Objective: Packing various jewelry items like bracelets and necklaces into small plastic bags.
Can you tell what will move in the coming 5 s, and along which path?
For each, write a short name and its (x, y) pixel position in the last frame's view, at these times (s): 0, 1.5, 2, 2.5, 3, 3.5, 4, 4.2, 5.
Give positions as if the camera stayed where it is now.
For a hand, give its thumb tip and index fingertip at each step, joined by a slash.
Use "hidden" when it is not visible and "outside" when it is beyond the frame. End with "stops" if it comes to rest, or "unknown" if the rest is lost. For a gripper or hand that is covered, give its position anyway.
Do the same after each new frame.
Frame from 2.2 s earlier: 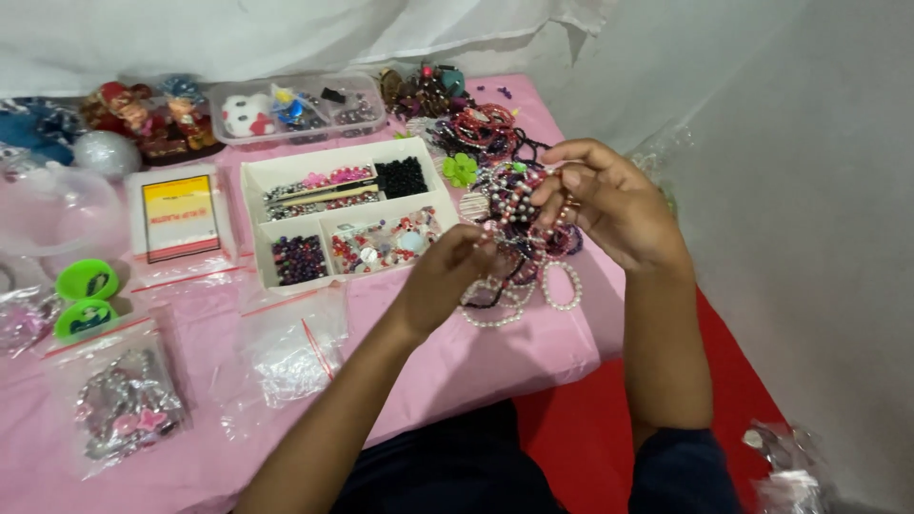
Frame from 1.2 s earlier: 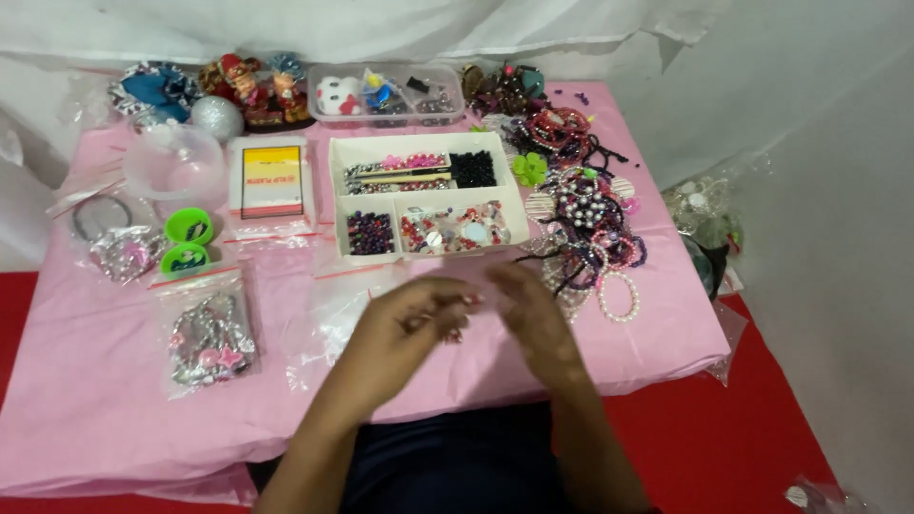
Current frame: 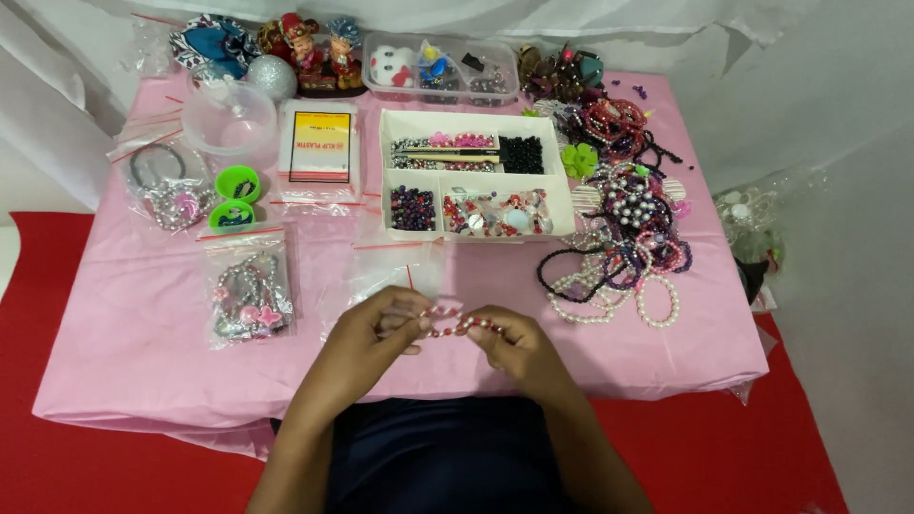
red and white bead necklace: (451, 323) (486, 320) (482, 316) (472, 288) (482, 298) (476, 298) (465, 296) (474, 310) (473, 303)
small clear zip bag with red seal: (366, 290) (457, 352) (467, 338) (429, 322) (461, 337) (451, 328) (450, 311) (461, 322) (463, 345)
left hand: (425, 324)/(429, 304) (459, 336)/(438, 314) (472, 328)/(465, 309) (423, 302)/(416, 284) (461, 324)/(457, 302) (450, 313)/(448, 284) (432, 286)/(442, 277) (456, 304)/(462, 292) (461, 311)/(467, 296)
right hand: (471, 329)/(459, 330) (513, 305)/(493, 312) (497, 304)/(491, 309) (521, 295)/(507, 283) (508, 267)/(496, 260) (507, 271)/(493, 265) (502, 273)/(493, 262) (485, 286)/(473, 279) (499, 255)/(489, 241)

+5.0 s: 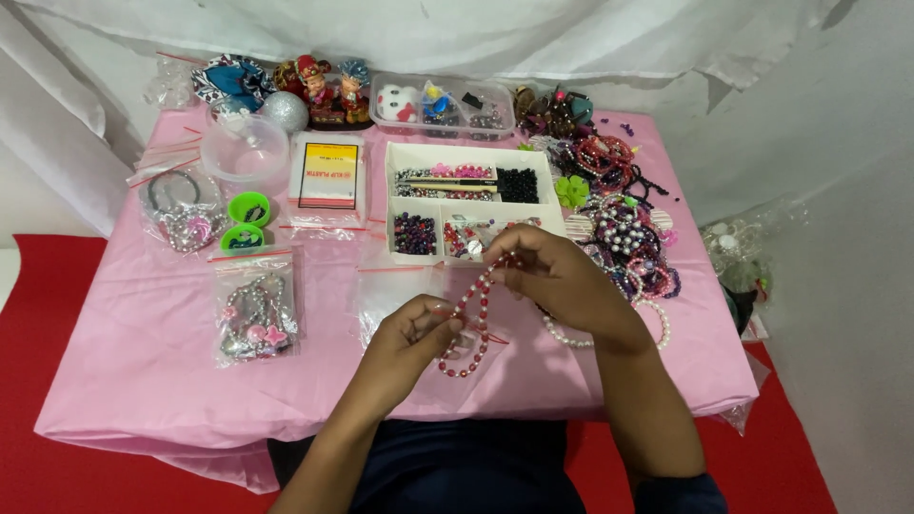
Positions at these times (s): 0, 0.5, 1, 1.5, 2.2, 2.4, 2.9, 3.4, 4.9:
red and white bead necklace: (473, 317) (466, 332) (464, 337) (466, 330) (459, 334) (454, 334) (467, 327) (459, 296) (456, 366)
small clear zip bag with red seal: (463, 357) (460, 343) (456, 344) (463, 333) (457, 327) (454, 324) (465, 313) (469, 283) (457, 354)
left hand: (461, 325)/(466, 312) (458, 315)/(466, 299) (455, 322)/(465, 304) (456, 304)/(466, 290) (449, 294)/(458, 281) (441, 289)/(450, 278) (460, 310)/(469, 285) (421, 307)/(431, 302) (437, 314)/(440, 310)
right hand: (497, 271)/(488, 259) (486, 299)/(476, 299) (487, 296)/(475, 302) (486, 280)/(478, 263) (487, 279)/(472, 267) (485, 295)/(473, 280) (499, 278)/(485, 276) (525, 255)/(515, 251) (474, 341)/(464, 331)

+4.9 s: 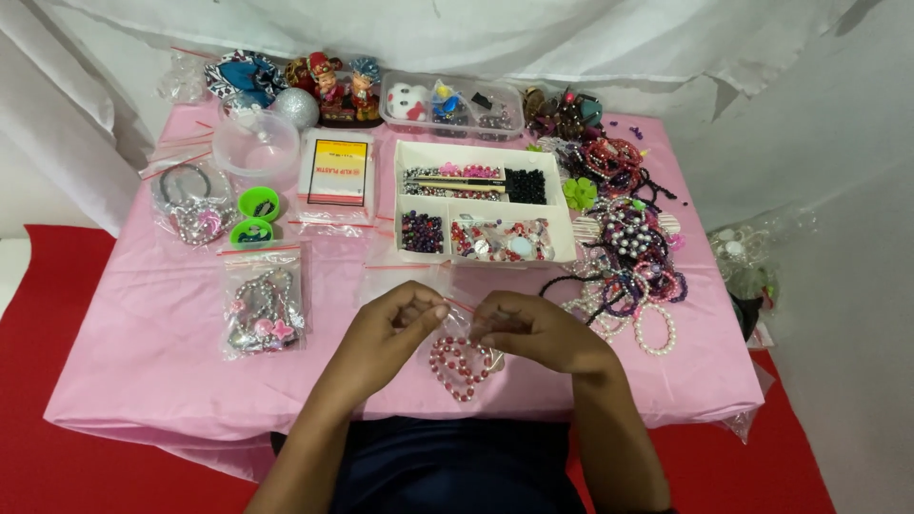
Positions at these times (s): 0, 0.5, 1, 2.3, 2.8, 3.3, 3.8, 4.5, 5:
red and white bead necklace: (461, 366) (455, 343) (450, 338) (430, 362) (445, 335) (460, 318) (447, 327) (449, 326) (451, 313)
small clear zip bag with red seal: (463, 354) (456, 333) (450, 331) (440, 350) (436, 311) (453, 294) (437, 308) (440, 307) (451, 303)
left hand: (444, 313)/(446, 309) (446, 307)/(449, 305) (445, 309)/(447, 311) (412, 316)/(415, 323) (387, 282)/(393, 276) (434, 331)/(427, 289) (415, 299)/(441, 305) (443, 315)/(450, 306) (464, 350)/(450, 299)
right hand: (480, 341)/(470, 331) (482, 333)/(476, 311) (461, 316)/(455, 330) (499, 345)/(495, 348) (466, 349)/(456, 344) (482, 337)/(480, 313) (481, 341)/(478, 332) (486, 326)/(492, 329) (486, 332)/(491, 311)

